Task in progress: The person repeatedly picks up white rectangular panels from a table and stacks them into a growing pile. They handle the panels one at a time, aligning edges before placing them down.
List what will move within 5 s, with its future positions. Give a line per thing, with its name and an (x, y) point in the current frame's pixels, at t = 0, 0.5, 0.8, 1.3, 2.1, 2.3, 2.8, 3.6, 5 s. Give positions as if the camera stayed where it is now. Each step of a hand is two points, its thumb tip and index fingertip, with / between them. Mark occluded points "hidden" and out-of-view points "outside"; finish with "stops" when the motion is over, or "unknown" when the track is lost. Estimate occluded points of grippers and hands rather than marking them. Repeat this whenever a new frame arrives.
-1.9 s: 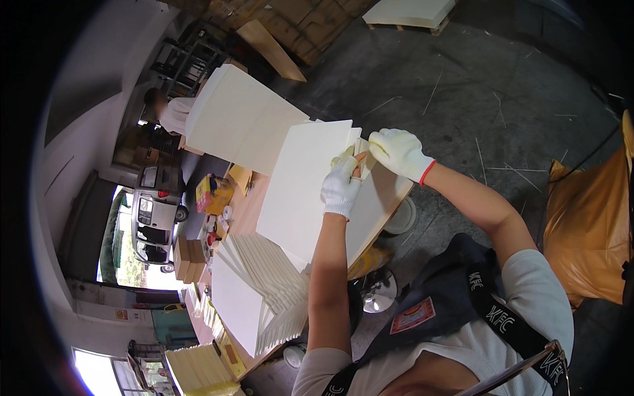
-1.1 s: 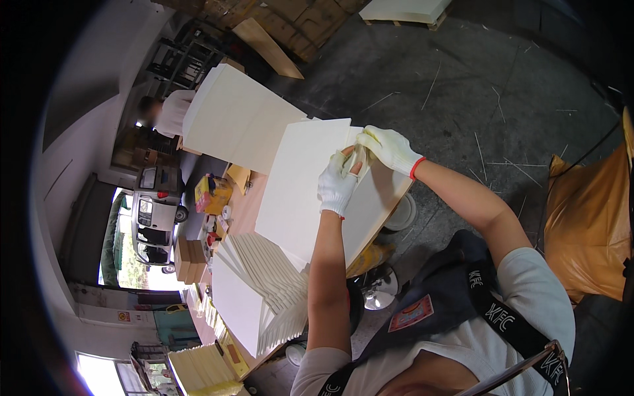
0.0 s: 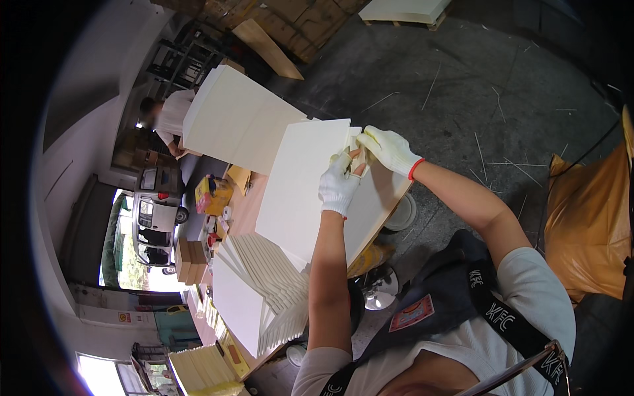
first bundle of white sheets: (306, 187) (306, 188) (307, 187) (307, 188) (277, 256) (198, 295) (238, 302) stops
red and black stool: hidden hidden hidden (318, 324) (318, 324) (318, 324) (318, 324) (318, 324) (444, 315)
left hand: (359, 166)/(356, 151) (351, 162)/(355, 150) (354, 164)/(356, 152) (354, 198)/(340, 184) (305, 314)/(297, 303) (246, 339)/(242, 327) (251, 328)/(254, 325) (353, 348)/(350, 348) (422, 354)/(423, 346)
right hand: (361, 138)/(366, 140) (359, 139)/(367, 141) (361, 139)/(368, 141) (344, 160)/(345, 169) (322, 176)/(320, 184) (252, 292)/(253, 290) (255, 292)/(264, 293) (379, 295)/(385, 298) (513, 303)/(502, 302)

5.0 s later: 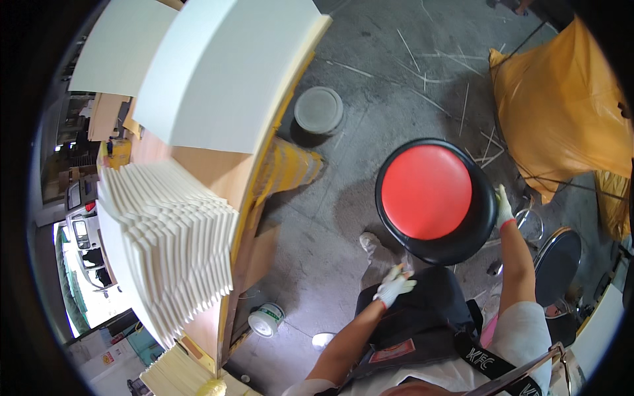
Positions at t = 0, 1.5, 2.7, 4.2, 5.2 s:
second bundle of white sheets: (178, 64) (178, 64) (178, 64) (185, 16) (184, 19)
left hand: (407, 273)/(403, 264) (368, 260)/(368, 262) outside outside outside
right hand: (500, 185)/(484, 188) (408, 108)/(417, 106) outside outside outside

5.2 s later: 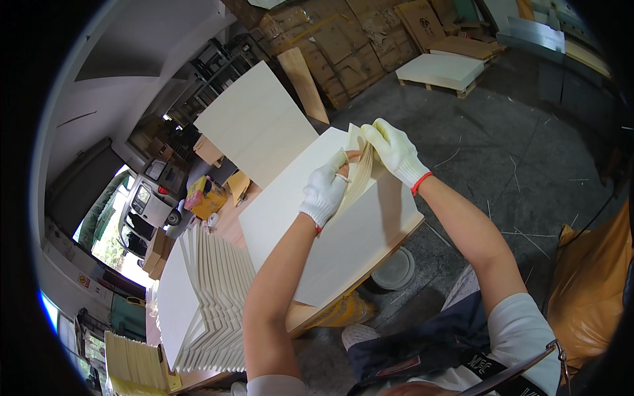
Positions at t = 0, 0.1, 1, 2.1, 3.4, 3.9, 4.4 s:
left hand: (350, 168)/(353, 153) (354, 173)/(355, 159) (362, 175)/(361, 152) (361, 169)/(361, 156) (361, 170)/(362, 158) (361, 170)/(363, 152) (365, 180)/(368, 155)
right hand: (365, 127)/(372, 138) (366, 127)/(372, 138) (369, 125)/(377, 136) (371, 128)/(378, 145) (373, 134)/(376, 141) (372, 134)/(377, 141) (378, 132)/(384, 141)

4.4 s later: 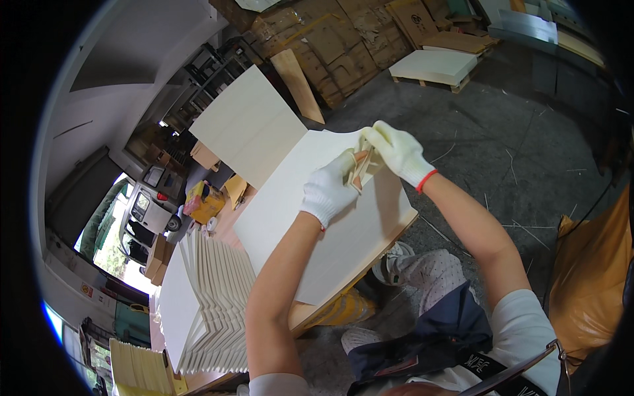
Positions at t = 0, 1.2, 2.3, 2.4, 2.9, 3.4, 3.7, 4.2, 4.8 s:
second bundle of white sheets: (294, 197) (295, 196) (297, 197) (295, 198) (297, 197) (298, 198) (298, 197) (294, 203) (325, 226)
left hand: (357, 178)/(360, 153) (361, 171)/(356, 156) (360, 170)/(359, 157) (363, 173)/(359, 158) (354, 166)/(362, 157) (366, 174)/(363, 159) (365, 175)/(366, 156) (353, 178)/(343, 141) (277, 289)/(300, 268)
right hand: (368, 131)/(375, 139) (368, 133)/(375, 146) (368, 136)/(376, 143) (368, 136)/(376, 143) (376, 158)/(384, 148) (371, 140)/(376, 144) (371, 140)/(378, 146) (360, 148)/(354, 160) (399, 187)/(397, 195)

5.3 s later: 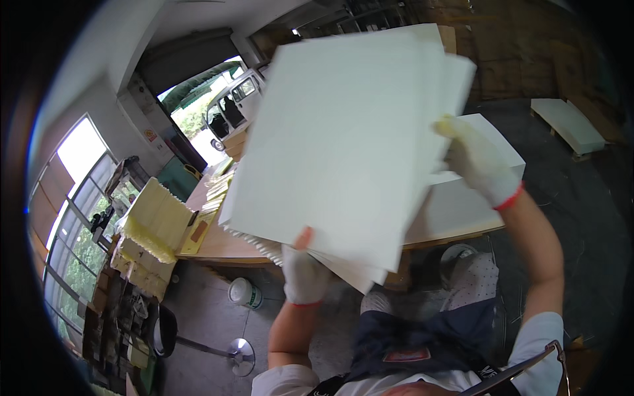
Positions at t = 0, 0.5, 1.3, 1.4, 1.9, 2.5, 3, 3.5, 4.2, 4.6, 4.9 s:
second bundle of white sheets: (342, 148) (264, 160) stops
third bundle of white sheets: (475, 148) (475, 148) (475, 148) (475, 148) (475, 148) (446, 147) stops
left hand: (307, 225)/(314, 208) (248, 179)/(250, 176) (292, 280)/(293, 265) (320, 292)/(323, 281) (461, 203)/(471, 177) (475, 159)/(479, 154) (484, 156)/(490, 145) (489, 161)/(490, 145) (492, 162)/(492, 149) (489, 160)/(491, 151) (491, 153)/(497, 143)
right hand: (448, 131)/(427, 142) (285, 156)/(287, 169) (448, 228)/(436, 234) (482, 240)/(470, 246) (532, 220)/(522, 224) (505, 154)/(517, 158) (509, 127)/(509, 146) stops

